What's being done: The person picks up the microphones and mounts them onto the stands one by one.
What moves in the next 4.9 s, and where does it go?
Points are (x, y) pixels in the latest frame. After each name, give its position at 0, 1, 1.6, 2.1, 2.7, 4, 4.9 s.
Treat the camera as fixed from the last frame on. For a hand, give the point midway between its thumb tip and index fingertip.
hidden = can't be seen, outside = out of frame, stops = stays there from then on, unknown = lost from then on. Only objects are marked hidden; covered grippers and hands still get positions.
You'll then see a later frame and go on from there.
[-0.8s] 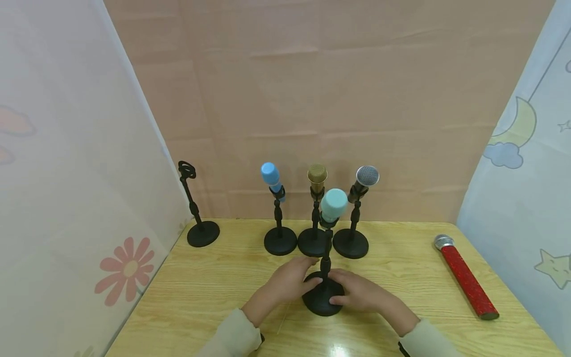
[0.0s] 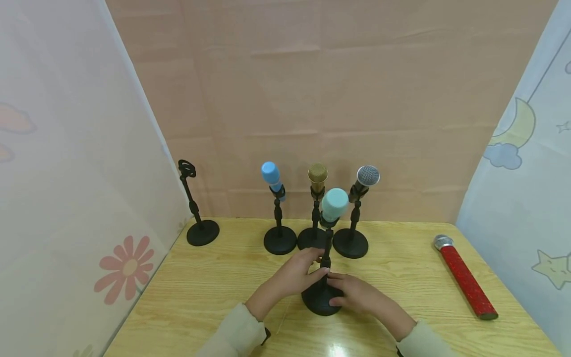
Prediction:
left hand: (333, 264) (335, 267) (335, 267) (336, 266) (338, 266) (325, 293) (316, 293)

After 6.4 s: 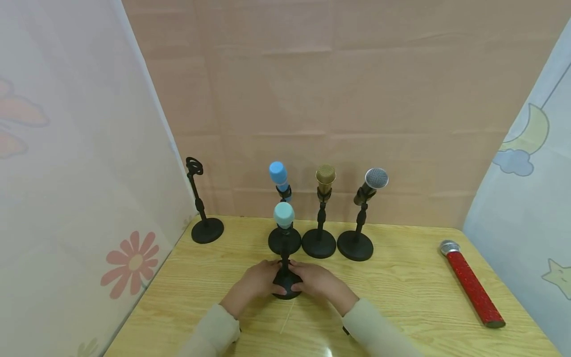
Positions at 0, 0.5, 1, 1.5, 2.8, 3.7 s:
black stand with mint-green microphone: (285, 251) (272, 248) (264, 245) (254, 238) (248, 225) (248, 225)
left hand: (288, 282) (277, 279) (269, 276) (261, 270) (253, 252) (234, 245)
right hand: (293, 281) (280, 278) unknown

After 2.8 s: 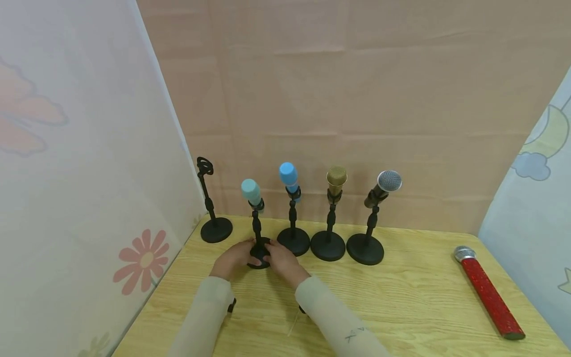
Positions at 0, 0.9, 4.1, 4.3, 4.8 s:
red microphone with silver head: (488, 293) (488, 293) (479, 278) (476, 275) (465, 272)
left hand: (261, 253) (242, 246) (214, 232) (216, 234) (216, 238)
right hand: (267, 255) (297, 257) (488, 286) (483, 282) (473, 274)

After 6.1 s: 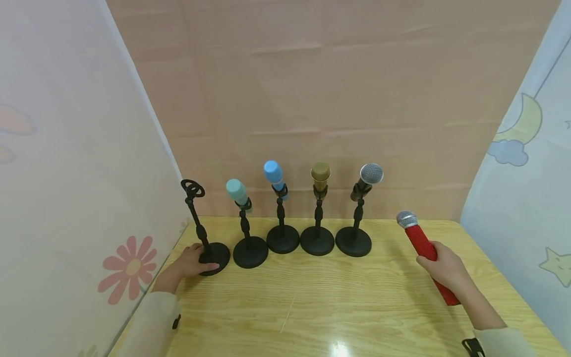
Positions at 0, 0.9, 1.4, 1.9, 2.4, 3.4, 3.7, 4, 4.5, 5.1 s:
black microphone stand with ring clip: (201, 232) (211, 253) (230, 263) (248, 267) (265, 268) (298, 272) (309, 274) (312, 274) (317, 274) (317, 272)
red microphone with silver head: (426, 253) (422, 255) (415, 252) (403, 243) (390, 237) (366, 217) (357, 209) (351, 205) (340, 195) (327, 196)
left hand: (212, 259) (219, 282) (239, 293) (256, 297) (273, 298) (302, 304) (311, 306) (315, 306) (320, 306) (322, 306)
right hand: (432, 253) (427, 253) (416, 249) (401, 240) (388, 234) (360, 216) (351, 207) (346, 205) (334, 196) (325, 196)

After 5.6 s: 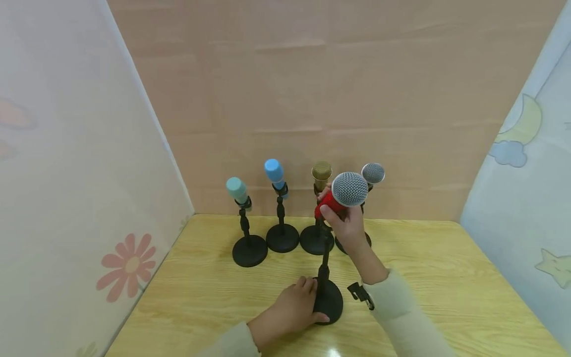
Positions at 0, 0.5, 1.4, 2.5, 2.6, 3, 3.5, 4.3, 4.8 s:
red microphone with silver head: (338, 199) (343, 202) (335, 204) (334, 214) stops
left hand: (328, 306) (328, 308) (328, 310) (327, 310) (328, 310) (328, 308) (326, 299) (332, 276) (335, 275)
right hand: (328, 196) (331, 201) (332, 205) (316, 223) (316, 224) (319, 219) (343, 224) (339, 275) (331, 292)

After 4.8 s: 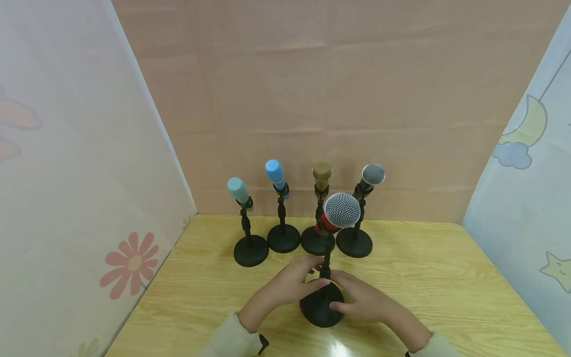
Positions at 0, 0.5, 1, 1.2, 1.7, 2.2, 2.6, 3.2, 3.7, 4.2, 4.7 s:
black microphone stand with ring clip: (325, 274) (325, 273) (325, 273) (325, 273) (326, 272) (326, 271) (326, 271) (326, 270) (325, 274) (332, 272) (346, 269)
red microphone with silver head: (336, 215) (336, 215) (336, 215) (336, 215) (336, 215) (334, 240) (333, 240) (334, 239) (334, 239) (343, 238) (360, 234)
left hand: (335, 276) (339, 278) (338, 279) (337, 278) (337, 279) (337, 279) (337, 280) (338, 282) (329, 292) (327, 307) (341, 302)
right hand: (331, 292) (330, 301) (332, 305) (332, 306) (333, 307) (333, 308) (333, 308) (333, 309) (331, 307) (338, 306) (352, 303)

